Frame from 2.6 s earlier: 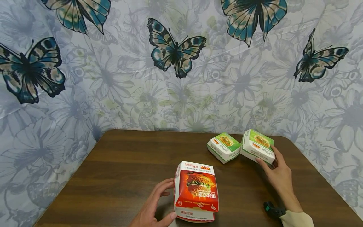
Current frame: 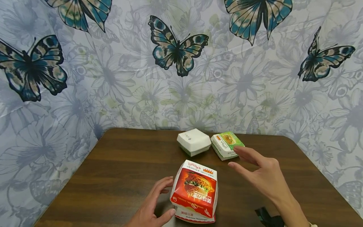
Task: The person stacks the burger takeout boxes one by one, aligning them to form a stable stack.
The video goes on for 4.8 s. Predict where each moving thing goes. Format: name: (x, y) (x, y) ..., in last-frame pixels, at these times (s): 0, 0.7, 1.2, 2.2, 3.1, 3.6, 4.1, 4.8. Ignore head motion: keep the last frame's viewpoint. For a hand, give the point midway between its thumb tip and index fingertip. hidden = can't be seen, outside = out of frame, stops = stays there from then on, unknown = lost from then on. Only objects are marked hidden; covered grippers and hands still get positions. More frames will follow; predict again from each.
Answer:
right hand: (233, 159) (232, 158) (232, 157) (243, 152) (233, 149) (233, 149) (234, 151) (234, 152)

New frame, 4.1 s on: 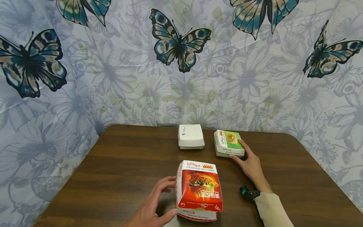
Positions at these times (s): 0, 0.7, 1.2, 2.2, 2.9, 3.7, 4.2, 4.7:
green and white burger box: (229, 144) (229, 144) (230, 145) (225, 137) (222, 137) (215, 151) (210, 162) (202, 169)
right hand: (236, 148) (236, 150) (237, 150) (233, 143) (232, 145) (226, 160) (218, 173) (211, 181)

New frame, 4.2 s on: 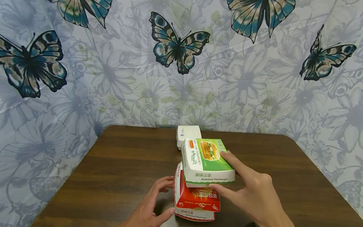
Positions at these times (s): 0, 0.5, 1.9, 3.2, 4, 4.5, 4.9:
green and white burger box: (208, 162) (200, 169) (203, 172) stops
left hand: (174, 195) (174, 196) (169, 193) (178, 161) (180, 162) stops
right hand: (216, 173) (208, 180) (223, 166) (218, 150) (203, 142) (200, 143) (200, 145)

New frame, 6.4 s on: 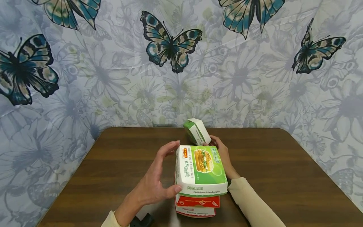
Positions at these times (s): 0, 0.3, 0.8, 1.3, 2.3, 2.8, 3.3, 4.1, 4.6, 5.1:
green and white burger box: (197, 132) (201, 135) (208, 140) (210, 144) (212, 144) (213, 146) (214, 146) (214, 144) (218, 141) (222, 135)
right hand: (206, 141) (212, 145) (218, 154) (222, 151) (216, 153) (217, 154) (219, 154) (220, 151) (226, 145) (232, 139)

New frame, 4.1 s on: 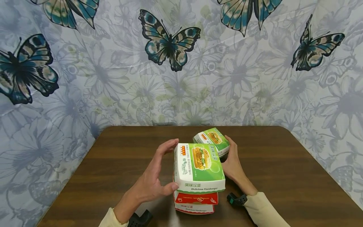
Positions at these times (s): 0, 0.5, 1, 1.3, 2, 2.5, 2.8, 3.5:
green and white burger box: (212, 142) (216, 138) (220, 132) (223, 128) (221, 125) (211, 135) (201, 146) (202, 150)
right hand: (219, 148) (224, 143) (231, 137) (234, 132) (239, 128) (233, 136) (223, 144) (226, 145)

